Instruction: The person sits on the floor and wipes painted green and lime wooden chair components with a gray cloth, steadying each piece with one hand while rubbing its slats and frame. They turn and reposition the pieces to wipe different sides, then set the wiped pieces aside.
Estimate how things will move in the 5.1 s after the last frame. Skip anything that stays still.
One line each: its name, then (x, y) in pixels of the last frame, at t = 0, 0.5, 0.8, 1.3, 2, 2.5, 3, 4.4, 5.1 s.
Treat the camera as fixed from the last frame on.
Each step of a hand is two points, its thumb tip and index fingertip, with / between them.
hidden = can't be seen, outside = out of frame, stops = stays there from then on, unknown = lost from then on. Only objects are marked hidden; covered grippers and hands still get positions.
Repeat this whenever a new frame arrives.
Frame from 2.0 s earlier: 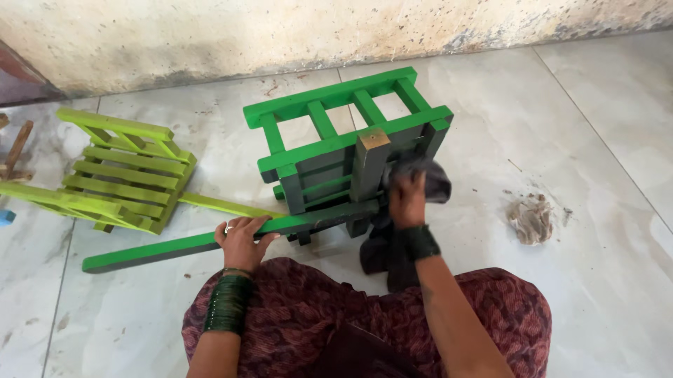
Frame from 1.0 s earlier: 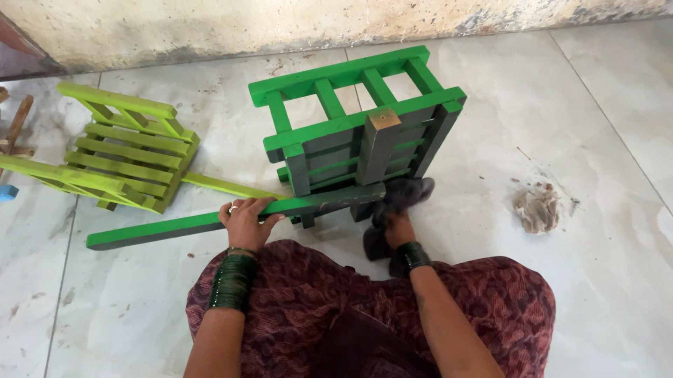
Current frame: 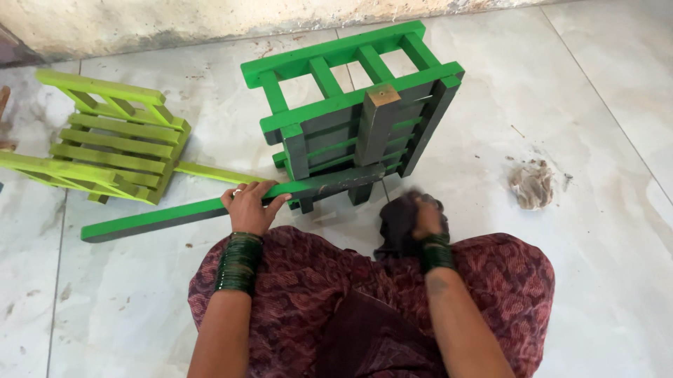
green and black wooden slatted frame with long handle: (350, 124) (358, 129) (359, 130) (359, 131) (364, 130) (361, 133) (359, 133) (353, 138) (364, 139)
dark gray cloth: (405, 223) (424, 223) (425, 222) (406, 226) (388, 226) (378, 228) (417, 204) (396, 222) (401, 228)
left hand: (291, 196)/(274, 185) (296, 202)/(279, 190) (296, 201)/(280, 190) (297, 201)/(279, 191) (303, 198)/(284, 188) (297, 199)/(279, 189) (302, 203)/(281, 193) (297, 210)/(276, 199) (306, 207)/(284, 199)
right hand: (409, 211)/(412, 186) (396, 188)/(400, 168) (398, 191)/(405, 172) (369, 210)/(368, 193) (346, 207)/(344, 190) (328, 220)/(320, 203) (466, 167)/(475, 157) (423, 174)/(423, 159) (442, 221)/(434, 211)

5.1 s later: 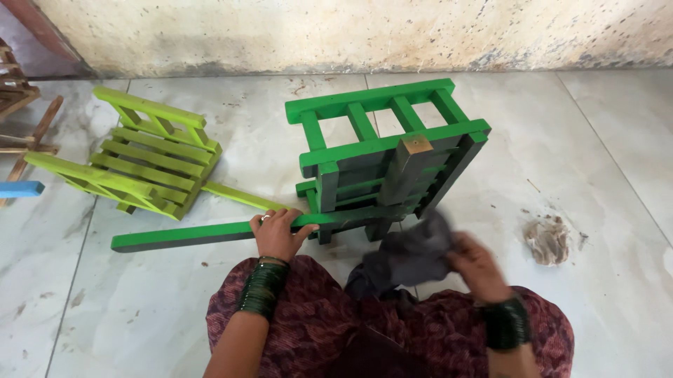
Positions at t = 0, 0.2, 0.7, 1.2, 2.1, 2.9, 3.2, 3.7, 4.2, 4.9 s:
green and black wooden slatted frame with long handle: (381, 168) (378, 167) (373, 167) (373, 153) (375, 161) (373, 163) (373, 164) (372, 161) (375, 159) (397, 164)
dark gray cloth: (410, 257) (436, 208) (397, 208) (379, 219) (344, 240) (397, 254) (362, 256) (355, 252) (370, 270) (360, 243)
left hand: (319, 227)/(299, 217) (320, 225)/(300, 216) (322, 228)/(304, 217) (319, 221)/(301, 212) (315, 220)/(296, 211) (315, 221)/(294, 215) (315, 220)/(295, 211) (314, 219)/(295, 211) (305, 219)/(290, 204) (293, 228)/(288, 206)
right hand: (450, 254)/(443, 243) (492, 183)/(482, 169) (440, 175)/(430, 158) (399, 199)/(399, 180) (348, 200)/(350, 195) (464, 245)/(440, 222) (376, 226)/(395, 197) (370, 223)/(366, 193) (325, 263)/(334, 241) (391, 203)/(377, 199)

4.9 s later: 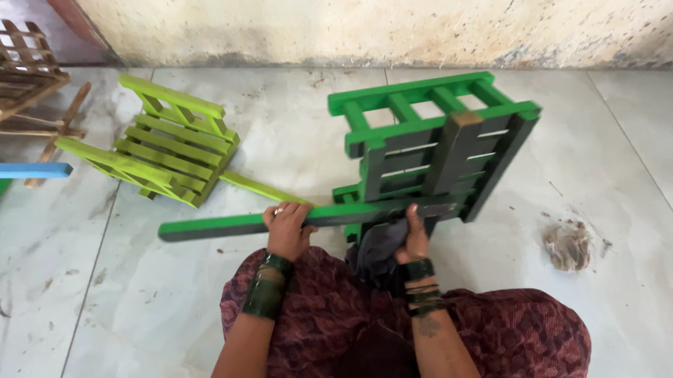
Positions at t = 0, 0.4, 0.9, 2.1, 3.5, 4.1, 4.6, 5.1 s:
green and black wooden slatted frame with long handle: (423, 168) (451, 173) (422, 167) (419, 173) (403, 164) (403, 154) (403, 157) (398, 157)
dark gray cloth: (381, 247) (403, 253) (392, 235) (423, 286) (414, 282) (386, 242) (378, 248) (440, 227)
left hand: (314, 229)/(310, 207) (340, 221)/(338, 194) (325, 210)/(319, 183) (379, 259)/(364, 211) (351, 225)/(344, 190) (356, 222)/(347, 188) (358, 221)/(349, 186) (373, 237)/(379, 210)
right hand: (415, 208)/(400, 202) (445, 200)/(438, 200) (418, 175)/(415, 173) (460, 239)/(475, 227) (437, 250)/(441, 213) (395, 188)/(387, 170) (396, 235)/(395, 232) (519, 196)/(498, 176)

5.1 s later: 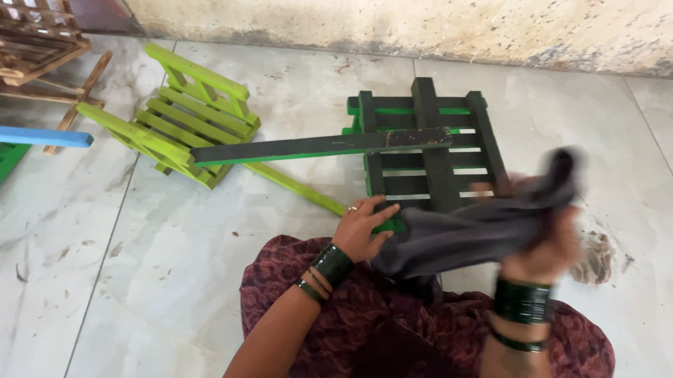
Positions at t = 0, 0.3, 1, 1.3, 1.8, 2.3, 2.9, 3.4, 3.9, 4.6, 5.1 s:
dark gray cloth: (468, 233) (452, 229) (434, 218) (431, 230) (403, 241) (405, 242) (407, 234) (406, 229) (423, 224) (420, 225) (395, 238)
left hand: (389, 236)/(398, 209) (385, 225)/(389, 200) (366, 210)/(372, 195) (360, 201)/(362, 186) (366, 204)/(366, 183) (369, 216)/(366, 200) (369, 216)/(366, 200) (369, 216)/(367, 200) (366, 215)/(364, 199) (364, 210)/(363, 194) (369, 214)/(366, 197)
right hand: (559, 209)/(537, 185) (483, 161)/(483, 138) (371, 182)/(363, 163) (378, 207)/(355, 190) (379, 201)/(381, 188) (376, 175)/(358, 166) (404, 173)/(394, 158) (399, 161)/(400, 153) (367, 178)/(366, 160) (355, 192)/(342, 184) (388, 171)/(378, 154)

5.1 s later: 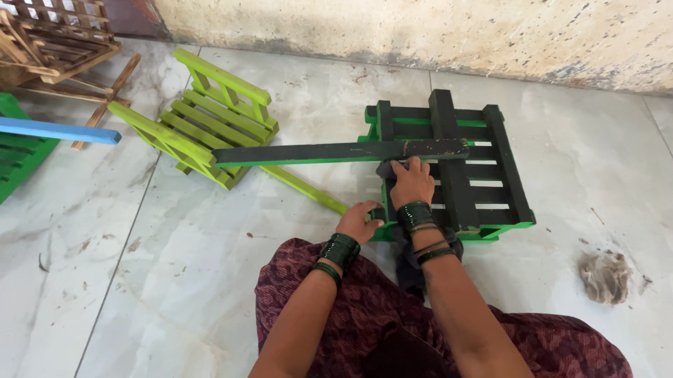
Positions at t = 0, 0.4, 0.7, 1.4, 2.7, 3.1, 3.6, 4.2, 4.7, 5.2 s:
dark gray cloth: (408, 247) (417, 236) (413, 252) (432, 260) (424, 238) (427, 241) (425, 246) stops
left hand: (382, 222)/(380, 205) (384, 221)/(380, 204) (384, 220)/(380, 203) (374, 229)/(379, 204) (380, 219)/(391, 202) (381, 218)/(390, 204) (381, 220)/(390, 202) (370, 204)/(375, 180) (387, 207)/(387, 184) (380, 203)/(386, 175)
right hand: (403, 180)/(394, 162) (422, 175)/(415, 157) (393, 193)/(388, 185) (399, 289)/(398, 286) (390, 165)/(399, 134) (420, 162)/(412, 140) (409, 182)/(391, 167) (396, 175)/(381, 168) (425, 179)/(413, 168) (397, 181)/(383, 166)

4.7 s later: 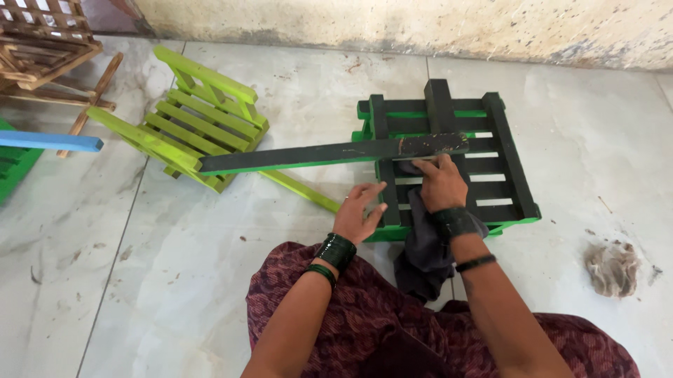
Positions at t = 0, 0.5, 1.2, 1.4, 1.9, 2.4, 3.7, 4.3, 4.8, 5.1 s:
dark gray cloth: (424, 244) (424, 248) (443, 225) (444, 221) (425, 242) (436, 279) (436, 265) (507, 221) (471, 194) (456, 221)
left hand: (384, 206)/(384, 182) (377, 201)/(382, 173) (392, 214)/(382, 181) (392, 213)/(374, 179) (394, 215)/(376, 167) (388, 217)/(387, 161) (391, 209)/(374, 168) (388, 201)/(371, 180) (383, 210)/(368, 188) (383, 212)/(368, 189)
right hand: (423, 174)/(411, 164) (394, 178)/(380, 162) (389, 182)/(379, 166) (380, 186)/(364, 169) (431, 193)/(418, 184) (476, 299)/(454, 280) (468, 275)/(451, 261) (640, 147)/(630, 147) (513, 66)/(516, 68) (442, 85)/(441, 78)

